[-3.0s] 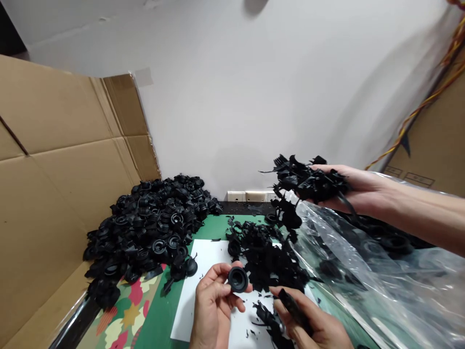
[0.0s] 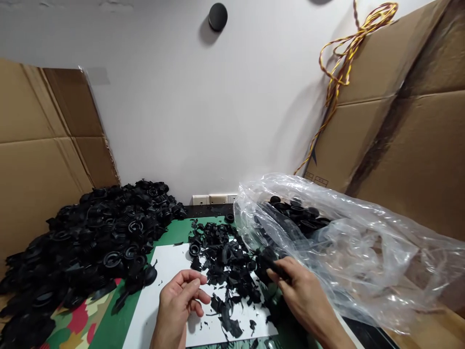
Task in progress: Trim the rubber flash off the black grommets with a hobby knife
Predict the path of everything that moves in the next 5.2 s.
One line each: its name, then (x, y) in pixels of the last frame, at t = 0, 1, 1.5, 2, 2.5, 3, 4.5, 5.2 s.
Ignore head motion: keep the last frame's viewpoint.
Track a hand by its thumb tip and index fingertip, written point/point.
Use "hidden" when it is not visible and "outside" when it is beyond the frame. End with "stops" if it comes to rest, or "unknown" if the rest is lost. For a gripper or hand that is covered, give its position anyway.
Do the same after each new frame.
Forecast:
black-handled hobby knife: (276, 269) (223, 285) (218, 299) (212, 281) (207, 254) (222, 209) (237, 249) (227, 289)
ribbed black rubber grommet: (264, 266) (203, 296) (203, 306) (194, 289) (188, 280) hidden (198, 302) (210, 310)
left hand: (204, 276)/(203, 279) (212, 299)/(201, 294) (213, 312)/(208, 298) (210, 288)/(208, 293) (201, 276)/(201, 285) unknown
right hand: (269, 268)/(268, 276) (209, 294)/(211, 307) (220, 297)/(214, 310) (215, 286)/(208, 295) (198, 261)/(201, 272) (206, 217)/(206, 219) (228, 251)/(231, 263) (215, 294)/(210, 300)

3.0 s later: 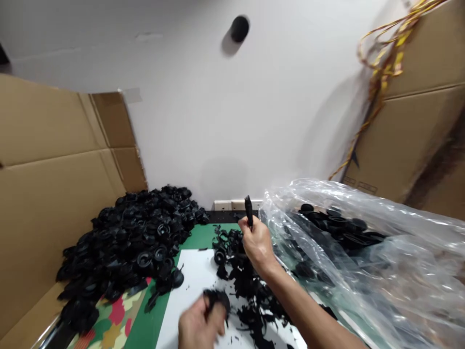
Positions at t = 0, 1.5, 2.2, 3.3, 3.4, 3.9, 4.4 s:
black-handled hobby knife: (249, 213) (268, 256) (261, 299) (246, 279) (257, 274) (258, 299) (259, 302)
ribbed black rubber grommet: hidden (233, 309) (247, 321) (217, 299) (214, 297) (234, 304) (234, 309)
right hand: (232, 220)/(232, 223) (259, 258)/(263, 271) (249, 303)/(244, 308) (244, 281)/(238, 286) (248, 280)/(241, 278) (236, 306)/(240, 321) (241, 313)/(240, 318)

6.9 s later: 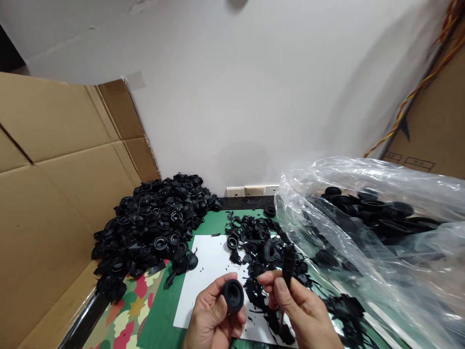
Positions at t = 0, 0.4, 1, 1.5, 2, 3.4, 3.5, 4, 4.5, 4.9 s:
black-handled hobby knife: (288, 271) (270, 287) (249, 300) (273, 290) (257, 293) (275, 284) (276, 283) (274, 287) (273, 287) (270, 287)
ribbed black rubber grommet: (232, 295) (238, 297) (237, 304) (240, 297) (241, 301) (244, 296) (245, 296) (242, 299) stops
left hand: (229, 295)/(235, 275) (243, 305)/(241, 281) (244, 310)/(249, 289) (246, 306)/(244, 284) (243, 306)/(252, 297) (245, 300)/(239, 283) (244, 299)/(239, 283) (242, 297)/(238, 288) (241, 301)/(240, 292) (238, 301)/(239, 297)
right hand: (274, 276)/(261, 282) (253, 290)/(255, 304) (266, 306)/(254, 309) (261, 287)/(270, 307) (260, 296)/(260, 313) (254, 290)/(256, 303) (254, 291)/(258, 304) (251, 295)/(253, 307) stops

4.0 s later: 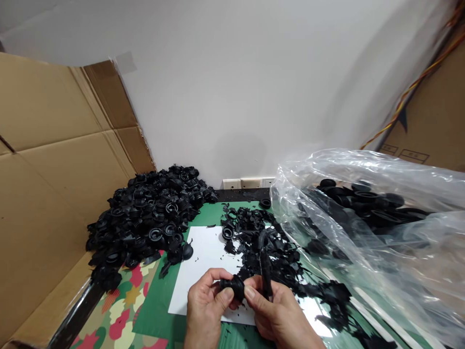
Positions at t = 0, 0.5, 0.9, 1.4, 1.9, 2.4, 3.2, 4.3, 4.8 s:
black-handled hobby knife: (266, 275) (265, 275) (262, 276) (301, 272) (291, 288) (289, 293) (302, 267) (259, 266) (250, 275)
ribbed black rubber grommet: (234, 288) (234, 289) (232, 290) (222, 285) (224, 288) (228, 290) (228, 291) (234, 281) (232, 280)
left hand: (234, 286)/(231, 277) (233, 289)/(232, 281) (231, 289)/(231, 285) (222, 282)/(224, 279) (223, 283)/(228, 286) (225, 284)/(231, 288) (225, 286)/(231, 285) (235, 291)/(231, 271) (224, 259)/(233, 282)
right hand: (243, 284)/(245, 294) (243, 282)/(247, 296) (241, 282)/(244, 297) (283, 270)/(265, 270) (251, 284)/(246, 283) (245, 288)/(243, 290) (273, 272)/(267, 274) (243, 276)/(242, 286) (237, 287)/(238, 283)

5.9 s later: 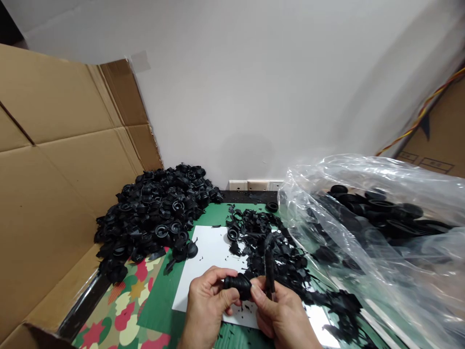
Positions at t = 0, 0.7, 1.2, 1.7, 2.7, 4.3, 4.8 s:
black-handled hobby knife: (270, 271) (263, 274) (297, 277) (296, 289) (332, 274) (441, 238) (331, 279)
ribbed black rubber grommet: (239, 286) (237, 290) (234, 289) (239, 294) (252, 319) hidden hidden
left hand: (242, 288)/(238, 276) (237, 289)/(241, 283) (237, 291)/(243, 287) (243, 296)/(249, 292) (254, 318)/(258, 316) unknown
right hand: (250, 280)/(251, 292) (250, 280)/(249, 289) (266, 279)/(264, 294) (258, 291)/(260, 284) (285, 265)/(283, 266) (384, 225)/(372, 225) (338, 285)/(315, 269)

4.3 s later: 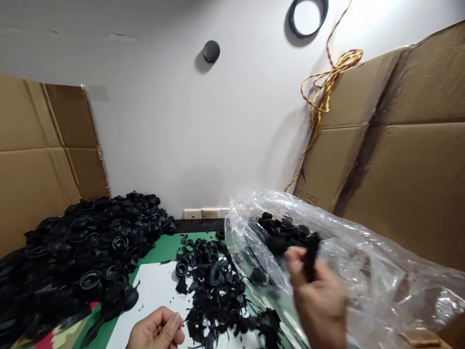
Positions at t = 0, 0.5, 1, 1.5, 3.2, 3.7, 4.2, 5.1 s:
black-handled hobby knife: (311, 257) (265, 308) (235, 329) (209, 315) (223, 251) (222, 291) (220, 282) (209, 300)
black rubber grommet with flash: (182, 269) (182, 269) (182, 269) (175, 270) (173, 310) hidden hidden hidden
black rubber grommet with wide flash: (217, 274) (217, 274) hidden hidden (203, 272) (200, 304) (195, 310) (195, 324)
heap of black rubber trimmings: (215, 289) (215, 289) (216, 286) (211, 272) (213, 242) stops
right hand: (285, 250)/(282, 251) (270, 312)/(254, 300) (252, 332)/(231, 327) (226, 310)/(217, 311) (209, 258)/(214, 268) (208, 296)/(212, 304) (204, 293)/(212, 306) (201, 304)/(204, 319)

